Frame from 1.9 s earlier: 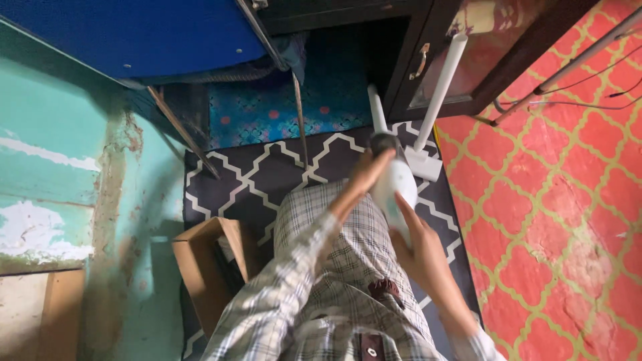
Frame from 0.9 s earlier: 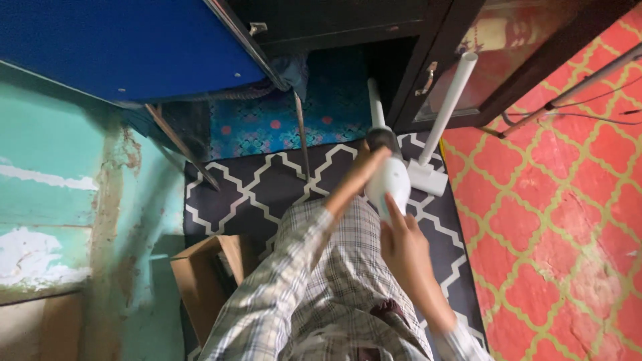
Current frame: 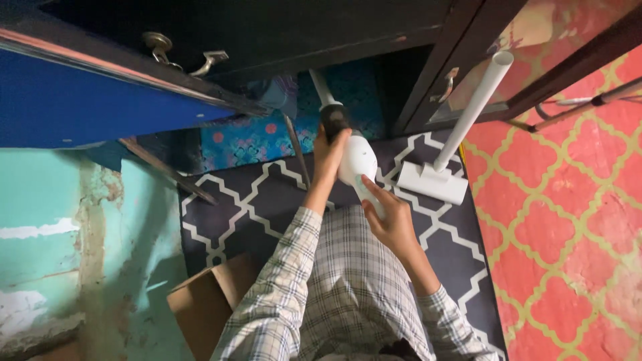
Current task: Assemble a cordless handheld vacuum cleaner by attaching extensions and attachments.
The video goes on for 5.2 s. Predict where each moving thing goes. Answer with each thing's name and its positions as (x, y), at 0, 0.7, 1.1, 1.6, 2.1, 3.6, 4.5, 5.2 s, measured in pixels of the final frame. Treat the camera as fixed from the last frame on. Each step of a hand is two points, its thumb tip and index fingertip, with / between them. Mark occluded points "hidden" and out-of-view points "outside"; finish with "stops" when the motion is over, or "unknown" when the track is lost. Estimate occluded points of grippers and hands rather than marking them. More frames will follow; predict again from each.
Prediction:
white handheld vacuum with crevice nozzle: (337, 121) (367, 144) (362, 140) (397, 188) (400, 213) (426, 262) (436, 320) (442, 224)
left hand: (347, 130)/(336, 118) (377, 154)/(358, 136) (371, 149)/(359, 139) (414, 207)/(373, 185) (415, 227)/(376, 206) (433, 279)/(393, 254) (428, 252)/(420, 253) (385, 171)/(377, 160)
right hand: (364, 204)/(364, 176) (395, 242)/(395, 212) (387, 229)/(389, 201) (444, 304)/(446, 275) (444, 316)/(459, 270) (469, 318)/(464, 322) (379, 205)/(403, 174) (499, 101)/(483, 102)

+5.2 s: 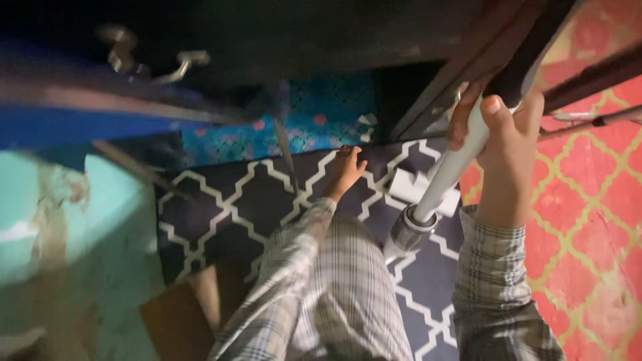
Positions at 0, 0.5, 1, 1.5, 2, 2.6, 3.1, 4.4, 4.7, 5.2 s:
white handheld vacuum with crevice nozzle: (413, 229) (427, 190) (418, 208) (380, 258) (240, 301) (279, 285) (320, 319) (347, 317) (435, 352) (460, 331)
crumpled white paper scrap: (367, 123) (368, 137) (369, 152) (313, 241) (197, 352) (190, 340) (190, 340) hidden hidden hidden
left hand: (366, 161)/(359, 149) (380, 140)/(373, 141) (369, 155)/(370, 150) (317, 249)/(314, 228) (203, 354)/(199, 343) (237, 332)/(215, 309) (191, 270)/(214, 266) (222, 229)/(247, 225) (314, 238)/(333, 238) (421, 210)/(416, 207)
right hand: (492, 102)/(475, 102) (517, 149)/(464, 121) (429, 193)/(415, 173) (360, 237)/(363, 232) (243, 317)/(241, 301) (246, 304)/(255, 290) (299, 299)/(305, 281) outside outside outside

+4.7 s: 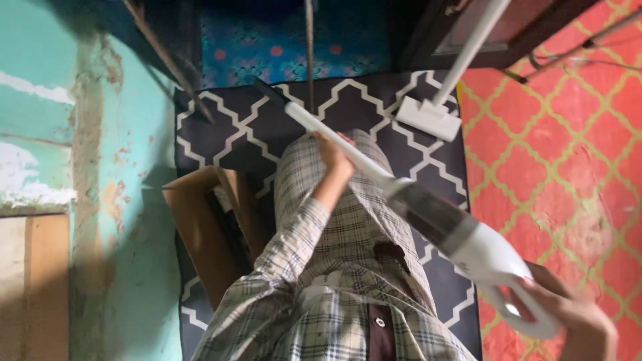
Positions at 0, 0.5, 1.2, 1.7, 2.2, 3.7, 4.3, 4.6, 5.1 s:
white handheld vacuum with crevice nozzle: (425, 214) (447, 204) (374, 111) (368, 74) (375, 63) (363, 23) (353, 12) (348, 15) outside
left hand: (315, 131)/(333, 133) (413, 107)/(409, 110) (368, 96)/(374, 108) (375, 94)/(354, 97) (386, 90)/(356, 84) (372, 55)/(347, 41) (351, 53)/(344, 73) (349, 61)/(345, 83) (335, 49)/(338, 78)
right hand: (522, 277)/(513, 266) (500, 301)/(490, 301) (363, 166)/(378, 162) (362, 135)/(377, 132) (373, 126)/(383, 131) (361, 80)/(360, 95) (374, 67)/(356, 77) (373, 74)/(357, 86) (370, 46)/(347, 61)

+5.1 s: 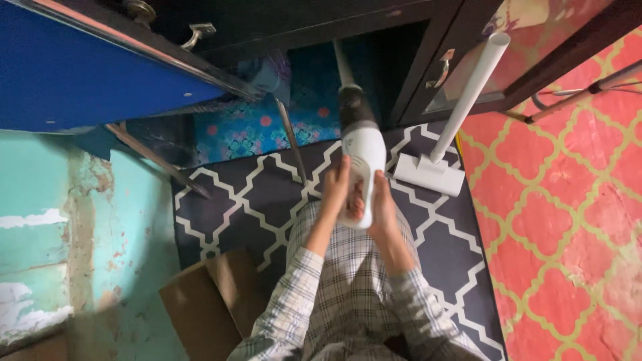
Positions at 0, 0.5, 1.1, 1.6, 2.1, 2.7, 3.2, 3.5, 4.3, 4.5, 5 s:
white handheld vacuum with crevice nozzle: (356, 110) (334, 95) (361, 144) (338, 124) (379, 120) (385, 155) (391, 178) (388, 171) (390, 192) (382, 175) (374, 128)
left hand: (346, 160)/(352, 182) (324, 139)/(330, 151) (355, 196)/(377, 206) (328, 173)/(346, 166) (395, 153)/(369, 140) (406, 189)/(367, 174) (412, 222)/(373, 195) (410, 198)/(370, 176) (413, 229)/(370, 197) (405, 215)/(366, 184) (395, 163)/(356, 133)
right hand: (381, 170)/(359, 186) (361, 152)/(339, 170) (393, 201)/(377, 221) (348, 181)/(365, 183) (380, 180)/(398, 181) (390, 215)/(397, 229) (395, 242)/(403, 251) (394, 227)/(398, 236) (393, 260)/(400, 271) (387, 243)/(394, 254) (373, 191)/(379, 203)

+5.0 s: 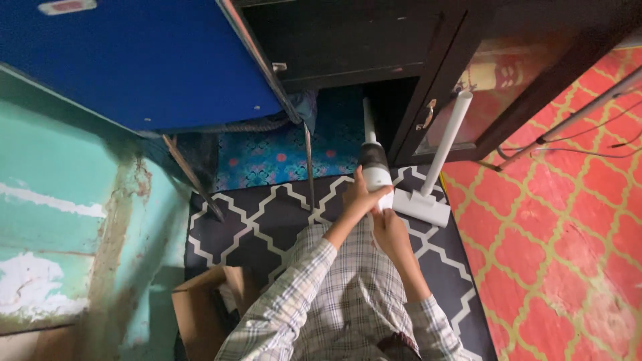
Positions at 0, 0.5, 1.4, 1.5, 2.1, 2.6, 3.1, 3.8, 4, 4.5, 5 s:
white handheld vacuum with crevice nozzle: (374, 158) (370, 144) (362, 143) (360, 133) (330, 129) (332, 126) (355, 174) (394, 212) (399, 219) (414, 198) (463, 183)
left hand: (392, 189)/(357, 165) (391, 185)/(358, 155) (381, 178)/(349, 156) (379, 170)/(346, 148) (351, 159)/(317, 139) (353, 158)/(323, 139) (374, 203)/(341, 187) (401, 225)/(373, 210) (401, 220)/(385, 220) (413, 205)/(414, 209) (466, 197)/(437, 202)
right hand: (373, 211)/(378, 223) (375, 202)/(371, 212) (366, 200)/(366, 209) (364, 191)/(366, 198) (341, 181)/(341, 189) (341, 180)/(340, 187) (363, 226)/(366, 233) (405, 265)/(409, 278) (410, 283)/(418, 297) (424, 265)/(432, 278) (541, 320)/(543, 347)

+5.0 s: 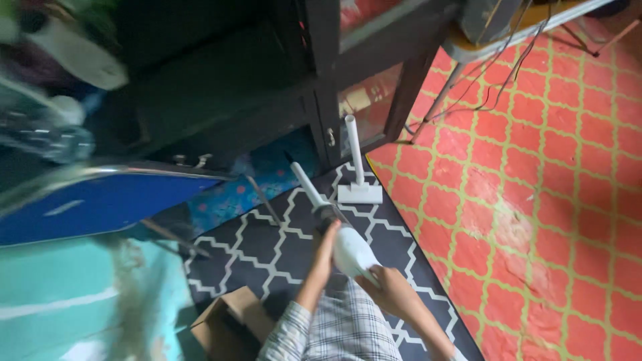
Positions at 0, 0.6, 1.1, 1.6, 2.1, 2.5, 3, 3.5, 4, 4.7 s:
white handheld vacuum with crevice nozzle: (330, 220) (402, 270) (304, 204) (93, 170) (114, 138) outside outside (90, 0) hidden hidden
left hand: (335, 224)/(331, 223) (462, 349)/(386, 278) unknown
right hand: (358, 278)/(368, 287) outside unknown

